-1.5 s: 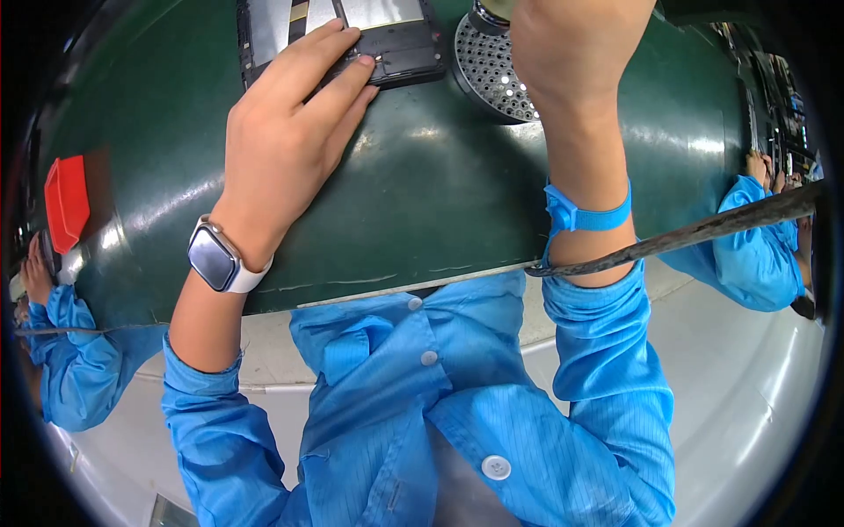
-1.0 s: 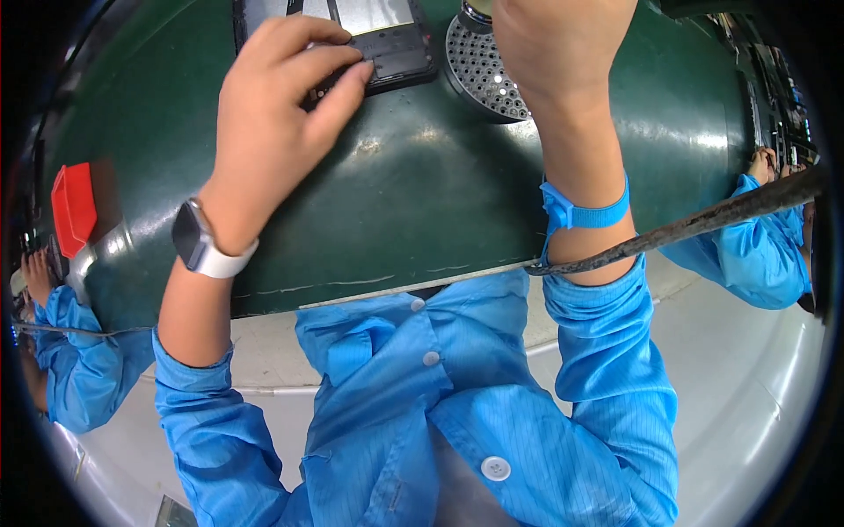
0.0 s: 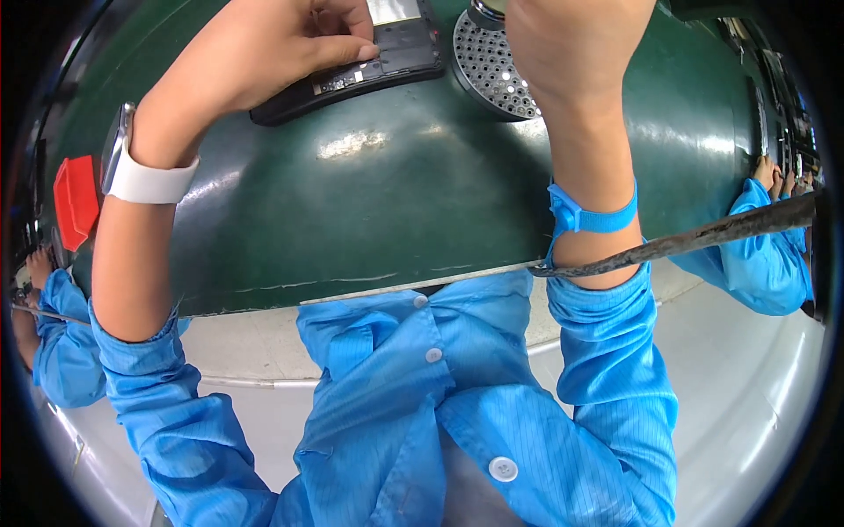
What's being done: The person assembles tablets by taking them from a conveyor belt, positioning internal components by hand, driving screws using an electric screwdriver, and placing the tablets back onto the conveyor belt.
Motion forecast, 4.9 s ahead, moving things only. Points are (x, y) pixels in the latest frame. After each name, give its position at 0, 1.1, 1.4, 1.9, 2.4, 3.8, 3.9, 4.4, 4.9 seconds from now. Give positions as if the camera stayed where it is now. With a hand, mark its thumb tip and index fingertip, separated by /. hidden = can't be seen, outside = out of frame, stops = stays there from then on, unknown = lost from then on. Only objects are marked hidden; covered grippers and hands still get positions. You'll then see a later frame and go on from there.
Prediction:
pale green electric screwdriver: (489, 9) (474, 16) (460, 17) outside outside outside outside outside outside
open-backed black tablet: (376, 20) (333, 23) (298, 24) (233, 19) (201, 28) (185, 45) (185, 45) (185, 44) (195, 12)
left hand: (372, 52)/(362, 49) (366, 100)/(367, 73) (349, 100)/(343, 71) (359, 108)/(360, 82) (347, 111)/(357, 74) (351, 115)/(353, 81) (351, 115)/(353, 81) (349, 115)/(351, 81) (352, 109)/(359, 81)

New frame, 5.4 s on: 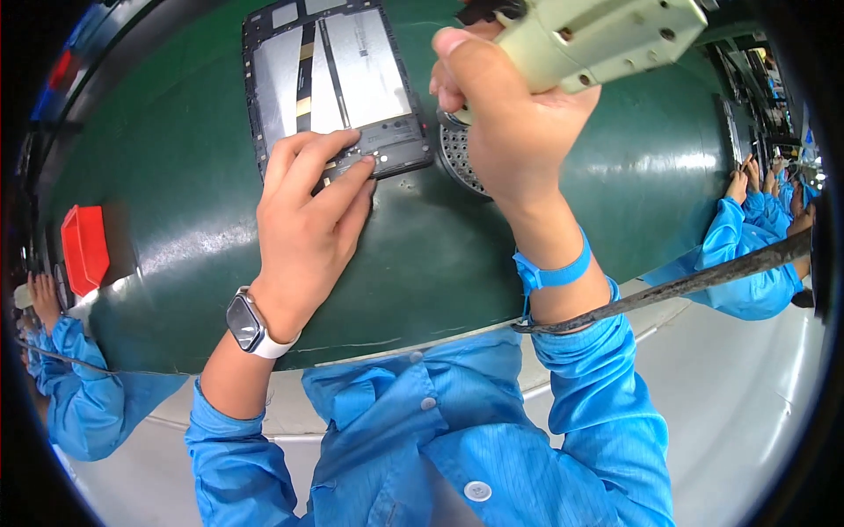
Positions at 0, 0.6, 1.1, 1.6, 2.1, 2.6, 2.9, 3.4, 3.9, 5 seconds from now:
pale green electric screwdriver: (580, 37) (604, 34) (611, 89) (604, 79) (634, 103) (626, 98) (615, 95) (604, 95) (603, 96) (502, 39)
open-backed black tablet: (332, 86) (250, 90) (159, 46) (148, 41) (91, 73) stops
open-backed black tablet: hidden hidden outside outside outside (256, 18) (243, 99) (278, 89) (282, 92) (302, 96)
left hand: (359, 187)/(366, 163) (295, 165)/(284, 148) (155, 85)/(154, 73) (164, 76)/(160, 58) outside (274, 75)/(269, 63) (273, 188)/(262, 156) (357, 187)/(360, 164) (368, 174)/(370, 157) (375, 179)/(373, 160)
right hand: (453, 32)/(460, 52) (489, 34)/(498, 15) (518, 91)/(521, 54) (512, 86)/(516, 55) (542, 96)/(559, 55) (536, 93)/(556, 53) (519, 93)/(538, 49) (509, 101)/(541, 55) (504, 101)/(543, 56) (395, 74)/(395, 33)

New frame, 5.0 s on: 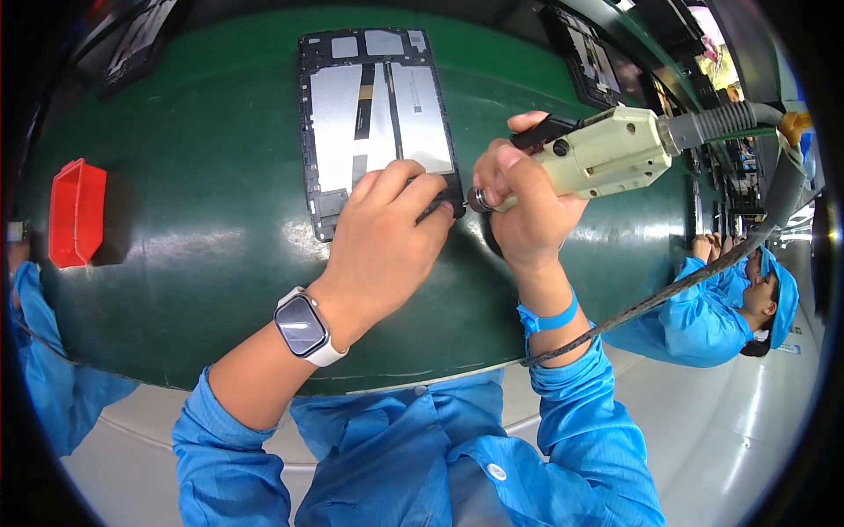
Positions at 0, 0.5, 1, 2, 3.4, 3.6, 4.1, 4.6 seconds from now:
pale green electric screwdriver: (593, 158) (598, 159) (663, 206) (646, 195) (577, 147) (661, 177) (648, 172) (634, 168)
open-backed black tablet: (376, 128) (383, 128) (393, 128) (397, 131) (375, 131) (415, 148) (544, 158) (574, 178)
left hand: (439, 227)/(444, 211) (438, 227)/(442, 214) (435, 225)/(438, 213) (435, 227)/(437, 215) (408, 242)/(428, 204) (402, 240)/(421, 206) (383, 230)/(393, 211) (404, 233)/(400, 210)
right hand: (506, 153)/(513, 118) (517, 156)/(528, 118) (604, 180)/(613, 158) (593, 180)/(600, 160) (477, 152)/(486, 115) (578, 152)/(590, 121) (588, 157)/(599, 145) (575, 160)/(588, 135)

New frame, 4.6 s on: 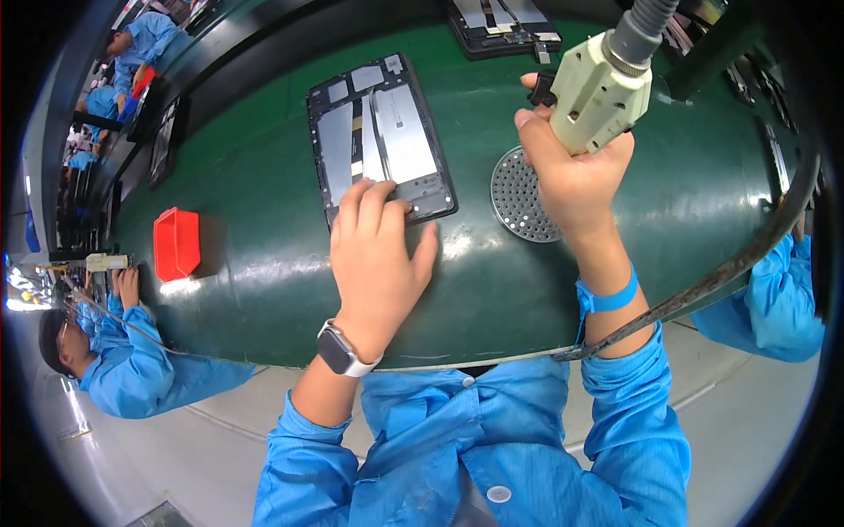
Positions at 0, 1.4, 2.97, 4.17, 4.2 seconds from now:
pale green electric screwdriver: (596, 99) (542, 133) (569, 100) (618, 115) (616, 115)
open-backed black tablet: (377, 140) (196, 145) stops
open-backed black tablet: (501, 20) outside (405, 116) (377, 139) (377, 139)
left hand: (412, 228)/(398, 208) (430, 25)/(411, 15) (442, 214)/(442, 196) (414, 213)/(438, 196) (416, 214)/(439, 196)
right hand: (521, 117)/(524, 87) (499, 141)/(504, 115) (518, 114)/(525, 87) (537, 129)/(549, 113) (536, 130)/(549, 111)

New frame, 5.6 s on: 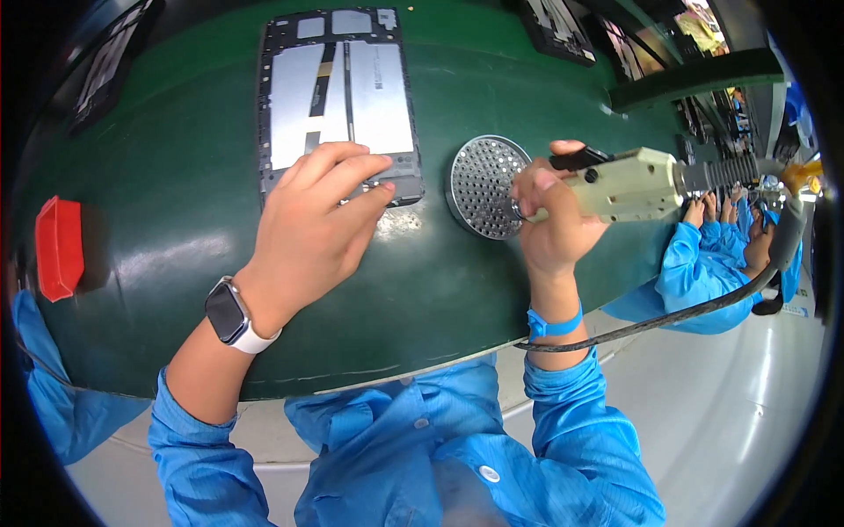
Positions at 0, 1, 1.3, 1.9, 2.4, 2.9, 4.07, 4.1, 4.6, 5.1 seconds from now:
pale green electric screwdriver: (622, 187) (581, 130) (600, 132) (632, 179) (640, 185) (555, 117) (622, 147) (621, 144) (619, 139) (623, 133)
open-backed black tablet: (339, 105) (333, 116) (331, 108) (333, 108) (328, 106) (322, 103) (335, 102) (338, 100) (342, 98) (345, 101)
left hand: (371, 211)/(385, 191) (376, 219)/(392, 195) (371, 217)/(387, 195) (371, 217)/(385, 195) (371, 215)/(387, 182) (376, 221)/(385, 173) (374, 222)/(376, 192) (373, 222)/(374, 193) (352, 214)/(363, 190) (356, 214)/(359, 190)
right hand: (545, 172)/(556, 144) (468, 132)/(470, 81) (503, 132)/(513, 80) (562, 164)/(574, 133) (568, 166)/(583, 132) (429, 128)/(431, 67) (535, 131)/(557, 95) stops

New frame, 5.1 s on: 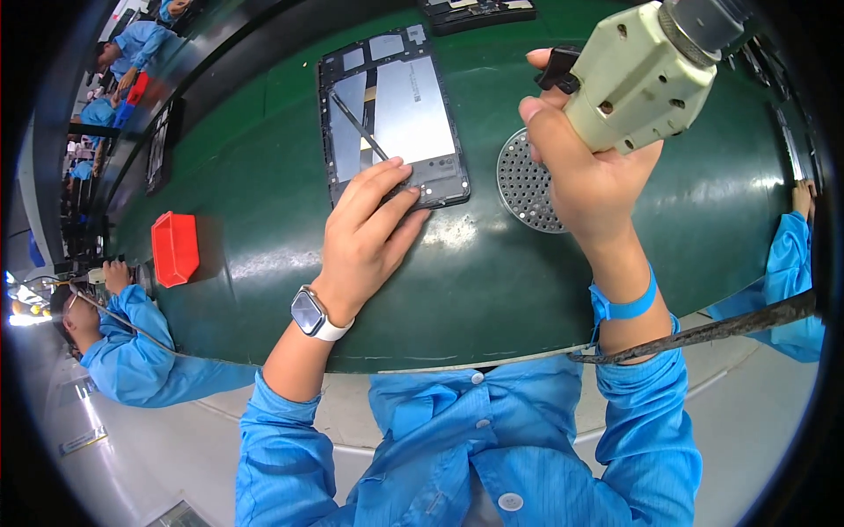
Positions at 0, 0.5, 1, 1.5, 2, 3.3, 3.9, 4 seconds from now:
left hand: (420, 214)/(414, 192) (412, 190)/(411, 181) (408, 193)/(410, 175) (418, 210)/(413, 191) (421, 211)/(417, 190) (417, 211)/(413, 188) (404, 180)/(399, 173) (404, 179)/(400, 174)
right hand: (532, 104)/(539, 59) (529, 104)/(536, 69) (536, 99)/(544, 78) (531, 105)/(543, 88) (528, 96)/(533, 59) (530, 97)/(539, 67) stops

